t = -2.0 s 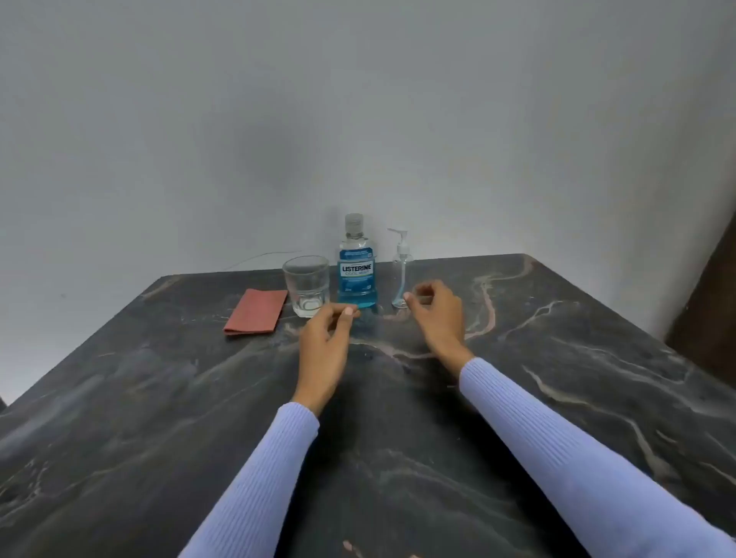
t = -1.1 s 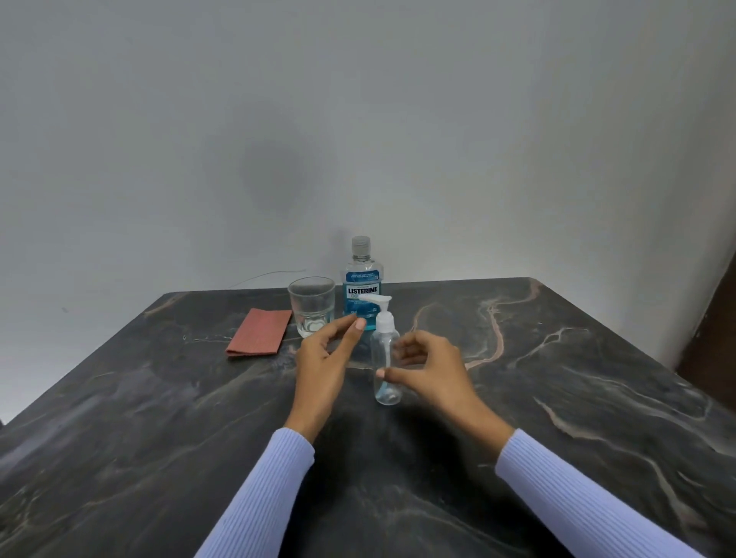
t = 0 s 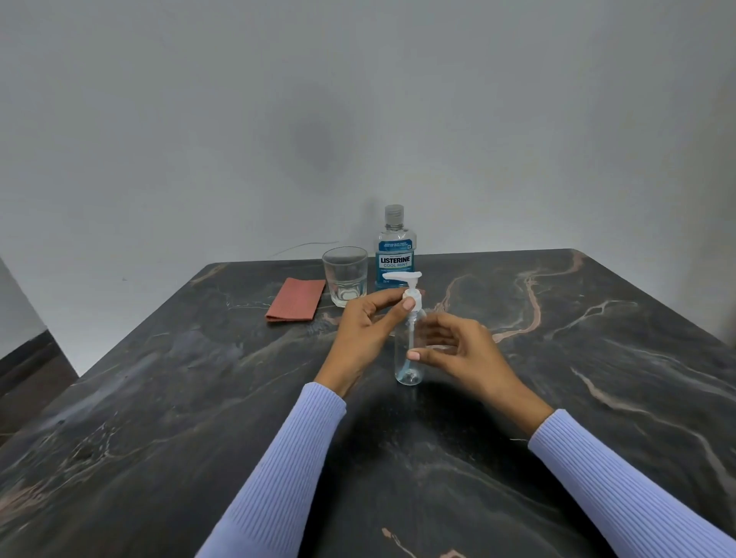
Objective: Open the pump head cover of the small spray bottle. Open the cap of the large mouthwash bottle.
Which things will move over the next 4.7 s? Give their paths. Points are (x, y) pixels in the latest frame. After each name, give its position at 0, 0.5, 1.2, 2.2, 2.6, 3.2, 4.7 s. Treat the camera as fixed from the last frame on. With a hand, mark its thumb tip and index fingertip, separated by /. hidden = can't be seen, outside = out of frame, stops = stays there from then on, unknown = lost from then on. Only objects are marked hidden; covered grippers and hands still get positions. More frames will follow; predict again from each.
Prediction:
small clear plastic bottle: (409, 349) (413, 347) (411, 346) (413, 343) (416, 342) (412, 345) (360, 342)
white pump head with dip tube: (412, 299) (414, 295) (412, 295) (421, 279) (406, 211) (364, 330) (344, 361)
left hand: (410, 300)/(416, 286) (415, 309)/(411, 281) (415, 303)/(408, 280) (430, 289)/(419, 271) (413, 206)/(402, 200) (371, 325)/(363, 332) (328, 319)/(328, 323)
right hand: (406, 356)/(410, 323) (407, 351)/(413, 322) (406, 353)/(410, 323) (409, 350)/(413, 321) (412, 351)/(415, 321) (406, 358)/(411, 325) (363, 371)/(367, 332)

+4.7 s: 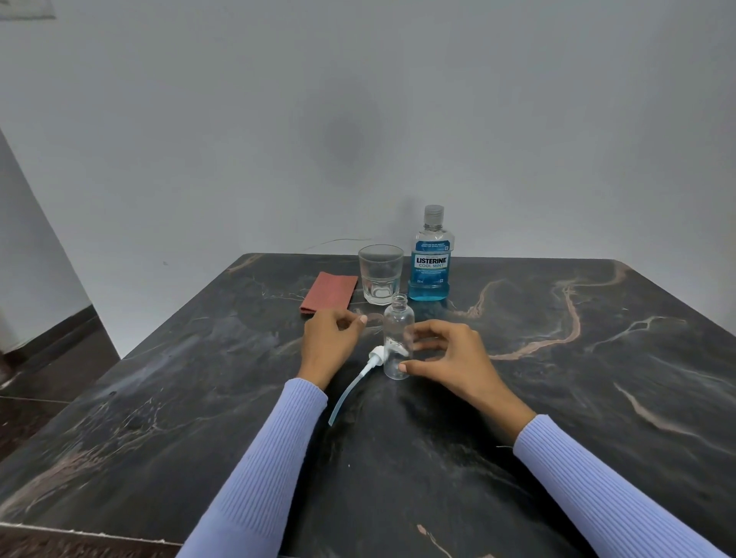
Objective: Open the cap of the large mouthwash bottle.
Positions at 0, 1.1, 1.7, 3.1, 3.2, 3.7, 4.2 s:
small clear plastic bottle: (399, 339) (428, 356) stops
Listerine mouthwash bottle: (430, 262) (430, 262) (429, 263) (492, 330) stops
translucent mouthwash cap: (434, 215) (434, 215) (430, 216) (502, 263) (501, 263) stops
left hand: (363, 314)/(363, 318) (383, 294)/(388, 290) (385, 296)/(393, 292) (497, 260)/(492, 231) (503, 269)/(500, 238) (498, 269)/(505, 243) (501, 268)/(498, 240)
right hand: (398, 369)/(403, 330) (450, 293)/(465, 283) (427, 276)/(443, 269) (489, 331)/(508, 296) stops

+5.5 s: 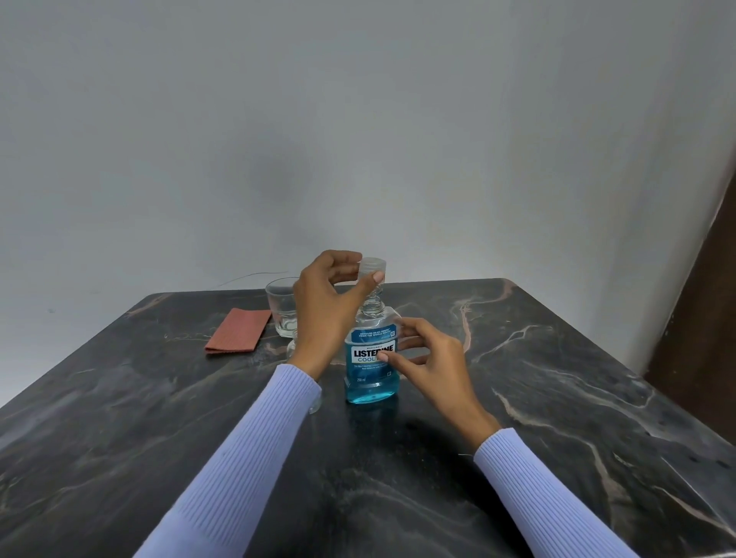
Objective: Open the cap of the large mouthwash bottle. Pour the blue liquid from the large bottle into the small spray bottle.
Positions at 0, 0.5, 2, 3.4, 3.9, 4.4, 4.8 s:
Listerine mouthwash bottle: (373, 353) (373, 354) (367, 355) (354, 363) (358, 363) (362, 357) (364, 354)
translucent mouthwash cap: (371, 272) (410, 300) (432, 413) stops
left hand: (377, 268)/(358, 252) (428, 318)/(407, 238) (304, 365)/(294, 333) (313, 369)/(306, 339) (308, 372)/(306, 342) (309, 377)/(305, 350) (308, 377)/(304, 349)
right hand: (381, 352)/(395, 317) (425, 322)/(442, 275) (378, 348)/(399, 318) (354, 352)/(362, 306) (355, 358)/(348, 303) (354, 349)/(330, 313) (361, 346)/(338, 310)

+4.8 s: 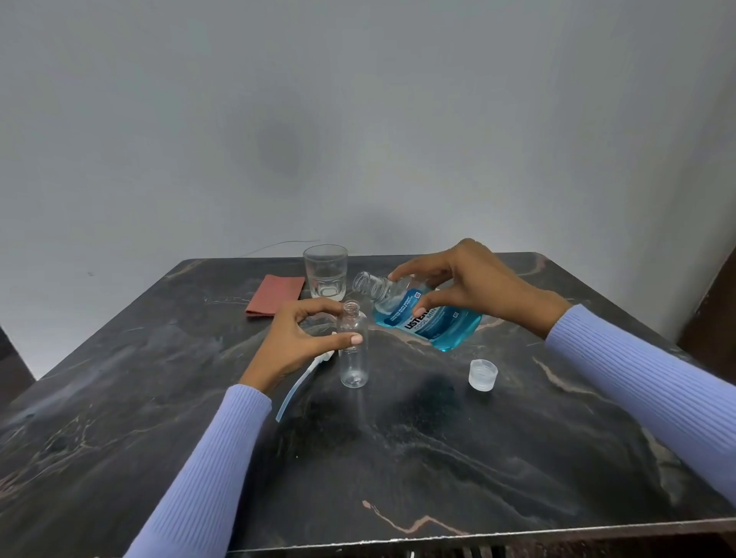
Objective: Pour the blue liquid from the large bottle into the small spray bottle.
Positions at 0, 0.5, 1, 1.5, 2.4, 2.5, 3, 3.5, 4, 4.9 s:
Listerine mouthwash bottle: (423, 314) (416, 326) (413, 320) (424, 305) (430, 305) (429, 304) (428, 300) (430, 299) stops
right hand: (412, 309)/(390, 273) (429, 317)/(428, 278) (409, 312)/(402, 272) (410, 296)/(382, 266) (414, 297)/(382, 272) (413, 296)/(383, 272) (411, 294)/(378, 270) stops

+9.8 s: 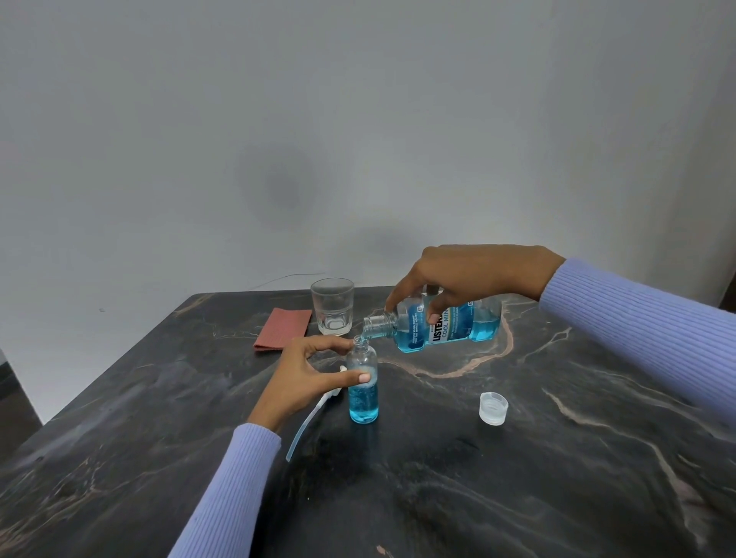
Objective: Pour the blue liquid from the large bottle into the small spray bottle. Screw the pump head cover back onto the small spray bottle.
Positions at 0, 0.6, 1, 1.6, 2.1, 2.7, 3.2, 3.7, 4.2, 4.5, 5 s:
Listerine mouthwash bottle: (438, 321) (439, 320) (438, 318) (437, 318) (437, 317) (440, 337) (438, 345) (431, 357) (430, 350) stops
left hand: (369, 371)/(359, 347) (368, 371)/(358, 347) (369, 372)/(360, 346) (368, 371)/(357, 344) (369, 372)/(359, 346) (368, 374)/(360, 345) (368, 377)/(361, 347) (367, 374)/(360, 346) (367, 372)/(363, 344) (363, 374)/(357, 344) (335, 350)/(329, 351)
right hand: (421, 314)/(381, 302) (420, 311)/(382, 299) (419, 310)/(380, 301) (420, 309)/(380, 300) (420, 309)/(380, 302) (431, 323)/(392, 309) (441, 334)/(447, 295) (434, 348)/(450, 312) (447, 338)/(462, 316) (392, 351)/(397, 339) (389, 370)/(391, 364)

